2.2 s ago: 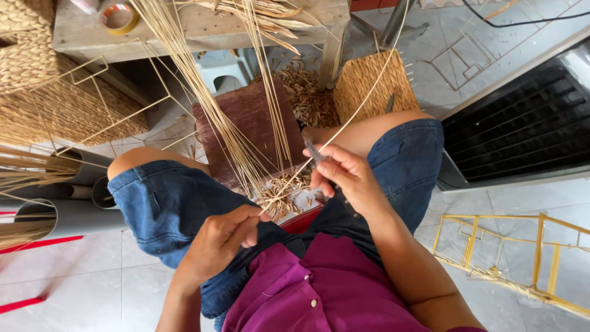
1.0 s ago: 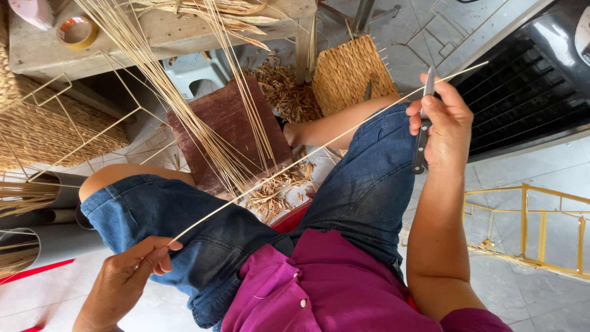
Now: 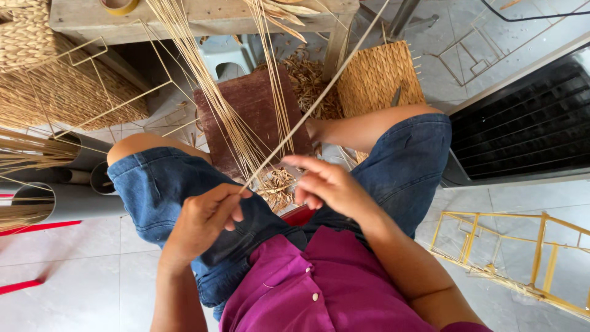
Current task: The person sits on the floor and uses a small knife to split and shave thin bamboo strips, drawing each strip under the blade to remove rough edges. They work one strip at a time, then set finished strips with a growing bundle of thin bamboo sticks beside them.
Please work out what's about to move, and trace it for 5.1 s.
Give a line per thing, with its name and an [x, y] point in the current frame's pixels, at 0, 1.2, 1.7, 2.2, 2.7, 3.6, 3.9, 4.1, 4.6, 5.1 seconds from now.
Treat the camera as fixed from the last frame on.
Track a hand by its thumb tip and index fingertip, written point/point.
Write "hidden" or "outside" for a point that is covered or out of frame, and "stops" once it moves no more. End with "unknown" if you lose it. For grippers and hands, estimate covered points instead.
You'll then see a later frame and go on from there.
small black-handled knife: [318, 184] [394, 141] [435, 135] [293, 187] [346, 157] [311, 186] [298, 180] [323, 172] [389, 146] [379, 146]
thin bamboo strip: [315, 103] [386, 107] [285, 131] [347, 100] [373, 97] [340, 100] [350, 106] [357, 109] [398, 104] [226, 85]
left hand: [236, 197]/[246, 195] [219, 219]/[227, 212] [212, 209]/[222, 203] [270, 189]/[277, 186] [261, 198]/[267, 198] [271, 187]/[278, 184] [280, 189]/[286, 184] [279, 189]/[286, 186] [259, 200]/[267, 196] [230, 118]/[235, 108]
right hand: [301, 181]/[286, 161] [391, 119]/[383, 102] [445, 108]/[452, 82] [288, 187]/[274, 171] [337, 141]/[326, 128] [307, 188]/[291, 168] [299, 182]/[285, 172] [316, 165]/[302, 152] [384, 123]/[377, 107] [377, 125]/[371, 109]

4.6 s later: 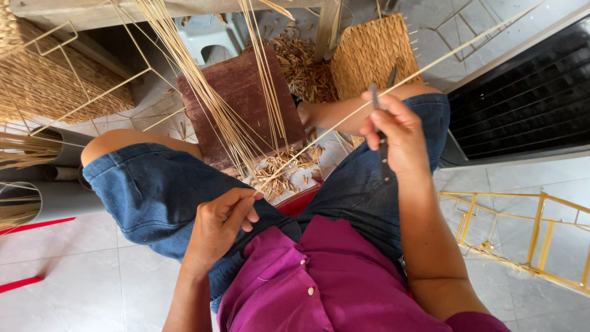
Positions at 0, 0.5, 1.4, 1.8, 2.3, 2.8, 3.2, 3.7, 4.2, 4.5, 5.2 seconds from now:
small black-handled knife: [381, 136] [371, 136] [358, 160] [347, 162] [348, 162] [348, 162] [348, 160] [345, 151] [319, 181] [302, 190] [332, 154]
thin bamboo strip: [387, 91] [206, 83] hidden hidden hidden hidden hidden hidden hidden hidden hidden
thin bamboo strip: hidden hidden hidden hidden hidden hidden [196, 55] [175, 45] [239, 124] [284, 165] [292, 151]
left hand: [250, 200]/[258, 196] [213, 117]/[218, 107] [223, 91]/[214, 85] [211, 96]/[205, 100] [208, 93]/[206, 101] [204, 82]/[202, 89] [196, 70]/[197, 75] [169, 67]/[181, 60] [205, 163]/[203, 157] [244, 196]/[245, 190] [247, 192]/[246, 188]
right hand: [375, 113]/[367, 95] [368, 114]/[361, 98] [351, 137]/[342, 132] [337, 144]/[328, 140] [336, 143]/[329, 141] [338, 141]/[329, 139] [338, 138]/[330, 136] [337, 131]/[327, 124] [307, 167]/[288, 149] [290, 177]/[273, 158] [323, 139]/[312, 125]

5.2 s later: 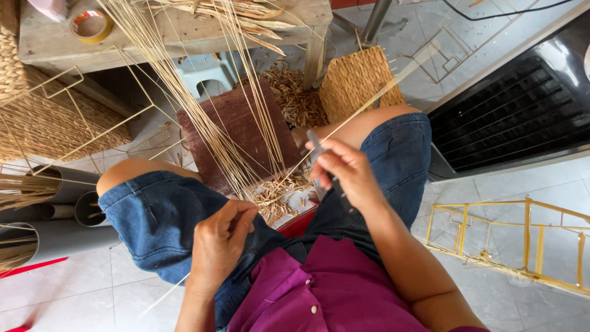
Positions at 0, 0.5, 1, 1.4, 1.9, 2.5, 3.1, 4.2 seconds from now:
small black-handled knife: [330, 171] [392, 139] [324, 171] [313, 194] [373, 145] [325, 181] [328, 177] [298, 192]
thin bamboo strip: [293, 171] [269, 201] [268, 171] [281, 177] [269, 193] [264, 174] [274, 183] [158, 212]
left hand: [253, 212]/[251, 208] [233, 228]/[233, 223] [246, 203]/[247, 199] [258, 206]/[258, 204] [244, 218]/[243, 215] [241, 202]/[241, 199] [248, 208]/[247, 207] [233, 207]/[235, 203]
right hand: [321, 157]/[309, 145] [389, 119]/[384, 104] [320, 169]/[309, 150] [301, 182]/[289, 168] [369, 126]/[364, 110] [318, 169]/[305, 147] [317, 160]/[305, 148] [283, 200]/[283, 191]

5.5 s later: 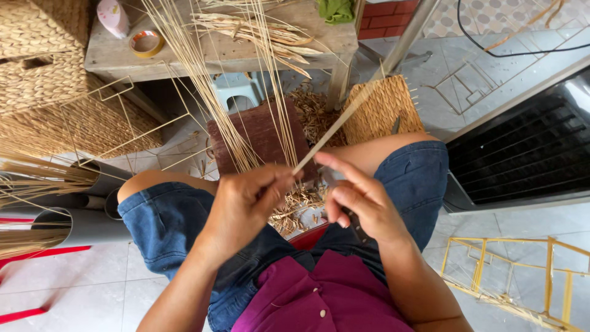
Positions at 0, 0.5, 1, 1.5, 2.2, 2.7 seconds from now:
small black-handled knife: [345, 207] [336, 199] [340, 202] [327, 213] [337, 214] [376, 189]
thin bamboo strip: [309, 157] [353, 162] [321, 166] [284, 154] [249, 164] [207, 171]
left hand: [289, 180]/[296, 174] [256, 240]/[262, 232] [284, 209]/[291, 208] [270, 193]/[279, 191] [247, 167]/[256, 162] [183, 147]/[190, 143]
right hand: [339, 190]/[322, 158] [327, 182]/[312, 176] [329, 186]/[318, 157] [315, 198]/[301, 175] [321, 205]/[304, 196] [365, 181]/[351, 167]

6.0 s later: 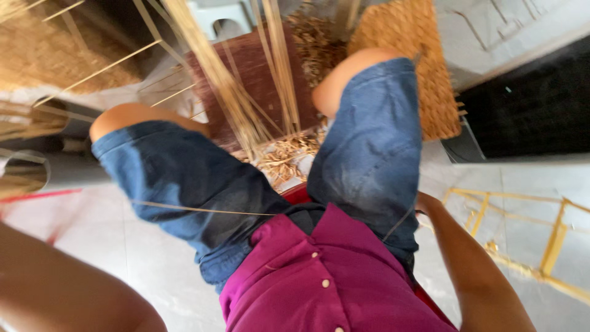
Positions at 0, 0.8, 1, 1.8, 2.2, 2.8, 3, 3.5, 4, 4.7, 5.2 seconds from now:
small black-handled knife: hidden [460, 178] [494, 163] [309, 165] [360, 146] [458, 113] [401, 151] [332, 155] [386, 138] [420, 135] [325, 160]
thin bamboo strip: [143, 203] hidden hidden [321, 131] [295, 157] [291, 150] [276, 136] [325, 128] [317, 140] [271, 134] [313, 138]
right hand: [392, 202]/[384, 196] [448, 154]/[446, 148] [488, 128]/[490, 107] [307, 166]/[284, 142] [352, 125]/[334, 109] [470, 81]/[462, 55] [399, 117]/[383, 89] [324, 150]/[307, 131] [379, 114]/[365, 97] [418, 101]/[412, 75] [314, 153]/[300, 139]

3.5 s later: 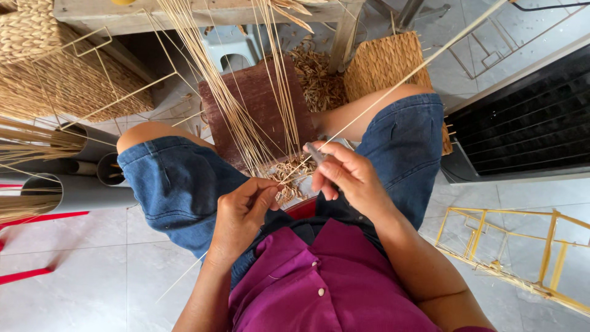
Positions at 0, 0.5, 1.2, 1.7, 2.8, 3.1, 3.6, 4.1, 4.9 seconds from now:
small black-handled knife: [330, 172] [377, 156] [408, 153] [323, 176] [458, 131] [334, 178] [351, 166] [447, 131] [325, 176]
thin bamboo strip: [323, 148] [316, 158] [275, 153] [312, 156] [262, 178] [302, 139] [320, 144] [314, 155] [308, 154]
left hand: [273, 189]/[278, 185] [261, 198]/[267, 195] [246, 190]/[251, 187] [270, 192]/[275, 189] [241, 195]/[246, 194] [269, 176]/[274, 172] [265, 191]/[269, 189] [228, 201]/[233, 201] [272, 191]/[277, 189]
right hand: [322, 167]/[307, 150] [370, 135]/[357, 120] [404, 123]/[398, 101] [314, 170]/[300, 158] [480, 97]/[477, 78] [332, 167]/[317, 143] [343, 148]/[330, 131] [454, 102]/[459, 78] [316, 161]/[302, 153]

